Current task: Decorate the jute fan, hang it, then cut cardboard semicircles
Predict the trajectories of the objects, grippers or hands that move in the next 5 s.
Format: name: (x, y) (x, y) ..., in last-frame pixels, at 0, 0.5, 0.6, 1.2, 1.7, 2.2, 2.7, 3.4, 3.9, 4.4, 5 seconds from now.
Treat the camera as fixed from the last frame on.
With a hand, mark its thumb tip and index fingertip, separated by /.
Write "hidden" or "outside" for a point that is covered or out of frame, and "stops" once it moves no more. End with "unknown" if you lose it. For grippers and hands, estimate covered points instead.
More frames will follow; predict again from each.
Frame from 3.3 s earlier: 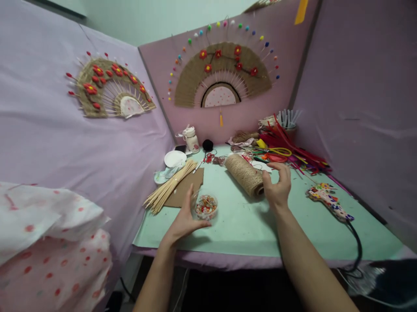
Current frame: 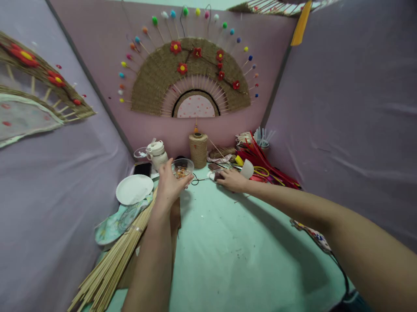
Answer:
clear plastic bead container: (182, 170) (201, 173) stops
single bamboo skewer: (249, 196) (249, 196) (249, 196) (249, 196) (249, 196) (249, 196) (249, 196) (239, 212) (218, 222) (90, 250) (105, 238)
white paper semicircle: (247, 169) (254, 160) (255, 159) (251, 167) stops
left hand: (192, 175)/(174, 158) (209, 171)/(196, 159) (209, 173)/(195, 160) (217, 189)/(209, 175) (229, 216)/(226, 205) (227, 222)/(227, 215) (224, 222)/(226, 215) (225, 215)/(228, 213) (200, 244)/(205, 246) (71, 292)/(78, 295) (94, 264)/(90, 266)

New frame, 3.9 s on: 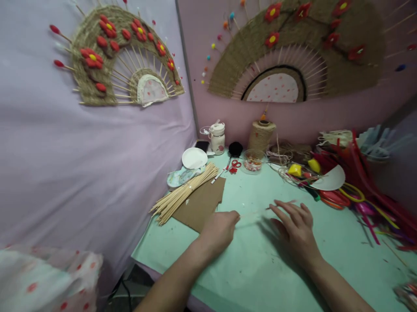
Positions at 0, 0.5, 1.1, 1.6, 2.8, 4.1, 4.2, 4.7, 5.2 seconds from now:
single bamboo skewer: (261, 211) (166, 181) (174, 179) hidden hidden hidden hidden hidden hidden
white marker pen: (218, 175) (218, 175) (218, 175) (218, 175) (218, 176) (306, 153) hidden hidden hidden
left hand: (235, 219)/(239, 225) (155, 198)/(157, 203) (166, 191)/(163, 192) (184, 198)/(177, 192) (225, 195)/(226, 185) (211, 191)/(212, 185) (209, 191)/(212, 185) (206, 198)/(211, 191) (204, 191)/(207, 184)
right hand: (277, 218)/(269, 207) (277, 218)/(275, 206) (274, 222)/(271, 210) (273, 223)/(269, 215) (222, 187)/(221, 187) (312, 155)/(308, 153) (297, 157)/(295, 153) (223, 194)/(226, 191) (207, 195)/(209, 191)

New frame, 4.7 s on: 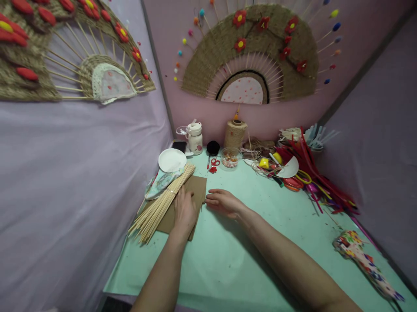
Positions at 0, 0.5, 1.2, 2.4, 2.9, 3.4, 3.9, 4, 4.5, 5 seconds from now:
brown cardboard sheets: (182, 206) (184, 205) (243, 190) (268, 176) (254, 208) (255, 218) (253, 251) (252, 249) (245, 203) (247, 212)
left hand: (190, 202)/(193, 194) (186, 195)/(189, 187) (194, 191)/(196, 188) (212, 182)/(211, 177) (224, 189)/(228, 193) (226, 200)/(229, 194) (224, 216)/(229, 208) (221, 217)/(227, 207) (221, 204)/(220, 193) (233, 224)/(222, 206)
right hand: (206, 195)/(209, 192) (191, 199)/(192, 194) (270, 194)/(267, 186) (294, 192)/(291, 185) (282, 197)/(276, 193) (278, 202)/(274, 201) (274, 218)/(268, 216) (275, 211)/(271, 213) (267, 195)/(263, 195) (266, 193)/(260, 197)

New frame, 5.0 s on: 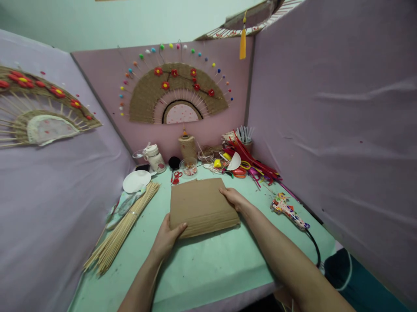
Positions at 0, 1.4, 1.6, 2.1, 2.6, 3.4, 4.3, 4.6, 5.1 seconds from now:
brown cardboard sheets: (202, 207) (210, 221) (207, 219) (203, 218) (203, 218) (203, 218) (189, 202) (191, 215) (185, 181)
red and yellow scissors: (241, 169) (241, 169) (241, 169) (241, 169) (239, 167) (245, 177) (247, 176) (233, 182) (234, 186)
left hand: (187, 221)/(181, 211) (174, 215)/(169, 212) (172, 216)/(166, 212) (178, 218)/(176, 213) (177, 220)/(178, 214) (175, 218)/(174, 213) (163, 210)/(165, 198) (161, 212)/(165, 201) (187, 202)/(183, 197)
right hand: (218, 188)/(216, 193) (221, 195)/(224, 197) (220, 193)/(223, 194) (243, 171)/(243, 173) (239, 166)/(240, 164) (246, 188)/(248, 189) (228, 186)/(234, 184) (218, 190)/(222, 190) (218, 187)/(223, 188)

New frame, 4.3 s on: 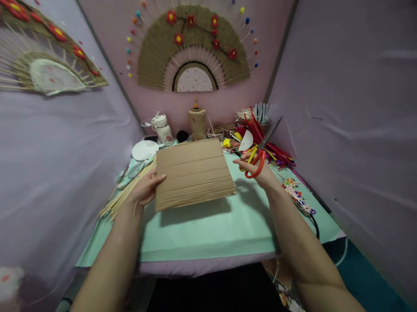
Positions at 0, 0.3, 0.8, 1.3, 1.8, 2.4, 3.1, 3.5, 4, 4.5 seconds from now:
brown cardboard sheets: (194, 173) (194, 185) (191, 152) (167, 145) (168, 147) (169, 148) (169, 148) (174, 151) stops
red and yellow scissors: (259, 154) (241, 159) (243, 163) (219, 181) (219, 180) (219, 182) stops
left hand: (168, 176)/(170, 167) (165, 179)/(170, 170) (191, 172)/(188, 168) (161, 165)/(160, 159) (161, 167)/(161, 158) (160, 167)/(159, 157) (160, 167)/(160, 159) (162, 170)/(162, 159) stops
right hand: (235, 162)/(242, 161) (225, 164)/(228, 166) (225, 162)/(230, 165) (214, 182)/(214, 189) (216, 179)/(213, 188) (213, 179)/(220, 192) stops

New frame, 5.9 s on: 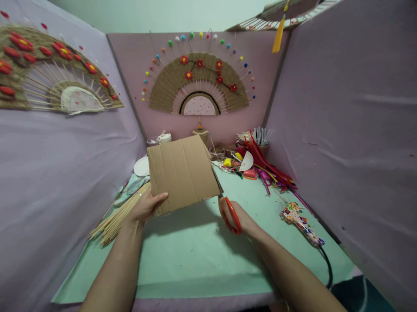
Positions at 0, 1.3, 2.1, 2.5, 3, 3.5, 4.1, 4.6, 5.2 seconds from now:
brown cardboard sheets: (183, 174) (187, 178) (181, 187) (179, 187) (180, 189) stops
right hand: (218, 196)/(224, 216) (223, 193)/(223, 217) (218, 199)/(225, 223) (219, 200)/(223, 225) (218, 197)/(220, 215) (217, 197)/(218, 216) (219, 197)/(218, 218) (219, 208)/(217, 209) (220, 197)/(217, 213)

